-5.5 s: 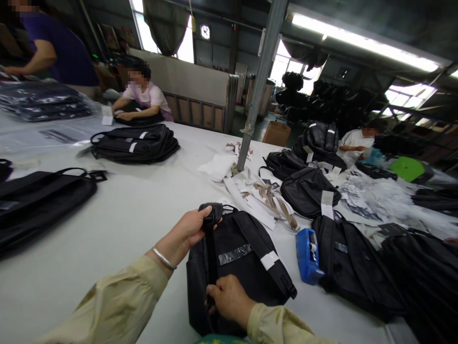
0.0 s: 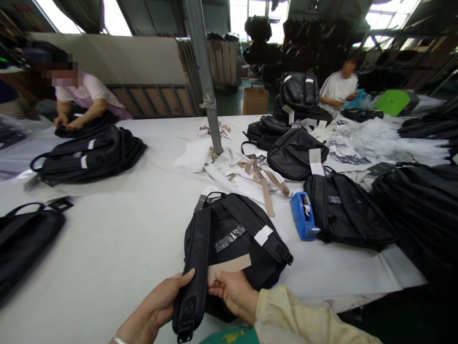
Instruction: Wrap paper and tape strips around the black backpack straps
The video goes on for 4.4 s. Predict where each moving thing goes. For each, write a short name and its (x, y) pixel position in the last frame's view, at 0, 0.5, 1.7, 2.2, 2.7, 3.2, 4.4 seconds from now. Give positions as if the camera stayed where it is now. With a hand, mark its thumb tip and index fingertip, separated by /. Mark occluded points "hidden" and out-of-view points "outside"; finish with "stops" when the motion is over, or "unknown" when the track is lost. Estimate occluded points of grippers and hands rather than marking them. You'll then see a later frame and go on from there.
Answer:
brown and white paper strip: (228, 269) (221, 280) (208, 287) (209, 283) (206, 288) (204, 282) (179, 286)
left hand: (201, 272)/(199, 280) (195, 271)/(195, 281) (191, 280)/(189, 288) (189, 283)/(194, 293) (182, 283)/(190, 293) (184, 278)/(194, 291) (186, 282)/(191, 285)
right hand: (214, 272)/(216, 268) (230, 259)/(229, 244) (194, 280)/(195, 279) (217, 279)/(219, 281) (214, 282)/(217, 286) (207, 275)/(209, 278) (177, 285)/(177, 273)

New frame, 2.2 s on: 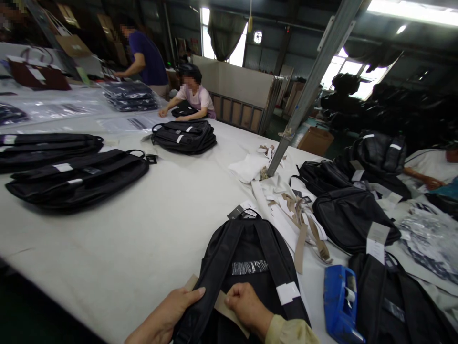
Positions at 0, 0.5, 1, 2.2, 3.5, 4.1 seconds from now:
brown and white paper strip: (220, 303) (217, 306) (216, 296) (196, 283) (206, 291) (208, 292)
left hand: (208, 288)/(205, 301) (206, 286)/(204, 300) (206, 280)/(205, 299) (205, 284)/(204, 289) (202, 289)/(203, 291) unknown
right hand: (228, 304)/(228, 307) (223, 304)/(224, 311) (220, 290)/(221, 296) (196, 281)/(198, 268) (191, 280)/(183, 280) (200, 283)/(197, 283)

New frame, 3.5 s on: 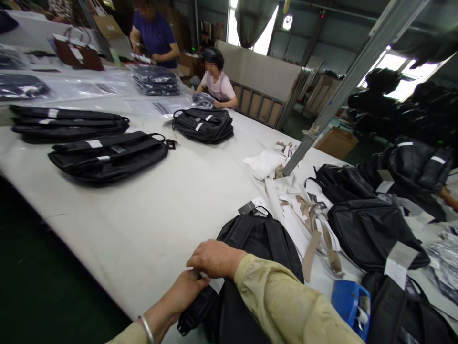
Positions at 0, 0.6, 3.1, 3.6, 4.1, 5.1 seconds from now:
black backpack: (254, 272) (249, 275) hidden hidden (254, 283) (255, 292)
brown and white paper strip: (213, 282) (215, 283) hidden hidden (224, 277) (223, 281)
clear tape piece: hidden hidden hidden hidden (248, 290) (231, 287)
right hand: (200, 269)/(193, 267) (207, 273)/(205, 272) (361, 323)/(360, 329) unknown

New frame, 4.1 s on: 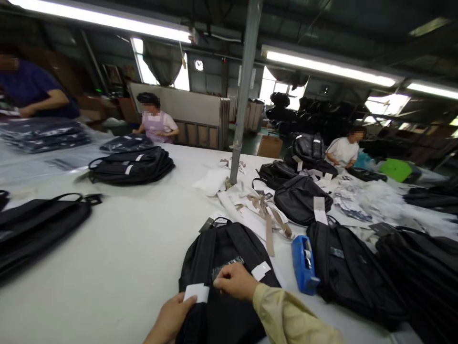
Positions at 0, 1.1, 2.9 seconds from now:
clear tape piece: (217, 285) (205, 297) (199, 293)
left hand: (197, 296)/(197, 298) (196, 297)/(196, 297) (202, 288)/(201, 293)
right hand: (218, 282)/(218, 289) (208, 300)/(207, 301) (197, 289)/(203, 302)

